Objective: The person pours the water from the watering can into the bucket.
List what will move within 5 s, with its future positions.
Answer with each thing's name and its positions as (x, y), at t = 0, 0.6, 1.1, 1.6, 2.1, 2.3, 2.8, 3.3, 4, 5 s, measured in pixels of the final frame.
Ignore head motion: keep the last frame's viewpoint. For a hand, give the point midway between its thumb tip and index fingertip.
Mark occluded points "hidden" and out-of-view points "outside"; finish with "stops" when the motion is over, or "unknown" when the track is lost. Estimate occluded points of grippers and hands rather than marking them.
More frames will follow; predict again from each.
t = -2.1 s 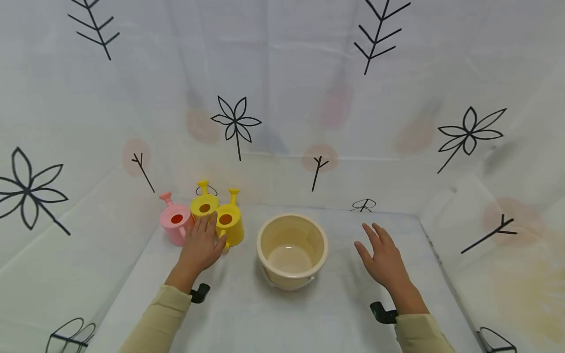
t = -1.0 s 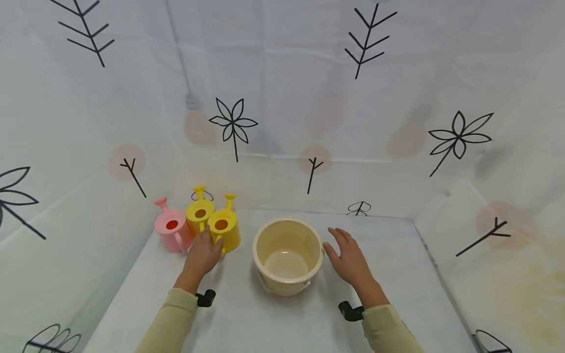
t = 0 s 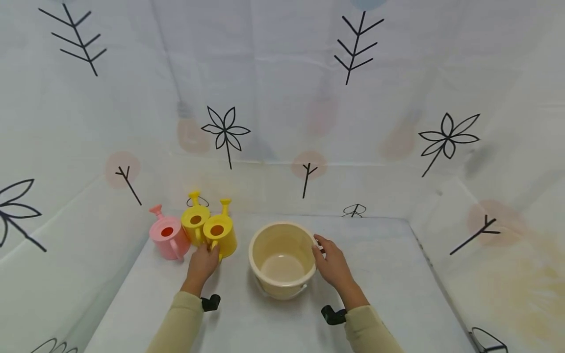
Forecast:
yellow watering can: (220, 236) (220, 237) (220, 238) (221, 239) (221, 241) (220, 242) (223, 248) (223, 244) (225, 238) (227, 242)

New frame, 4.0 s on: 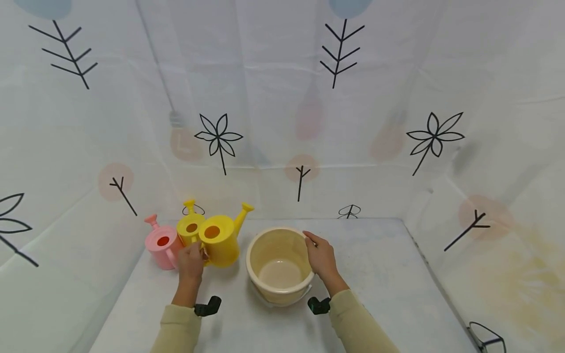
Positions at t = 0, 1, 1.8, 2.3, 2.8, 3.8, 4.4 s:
left hand: (207, 251) (206, 246) (214, 245) (216, 243) (221, 238) (226, 235) (226, 235)

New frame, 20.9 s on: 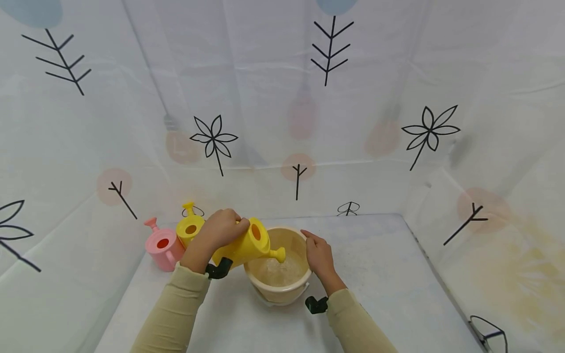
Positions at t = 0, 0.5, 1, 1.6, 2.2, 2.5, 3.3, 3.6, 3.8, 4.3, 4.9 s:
yellow watering can: (242, 243) (243, 243) (243, 244) (246, 243) (246, 243) (246, 244) (248, 243) (246, 243) (243, 243) (235, 245) (224, 247)
left hand: (249, 232) (252, 231) (255, 231) (258, 231) (259, 231) (260, 231) (260, 231) (257, 231) (251, 232) (233, 235) (211, 238)

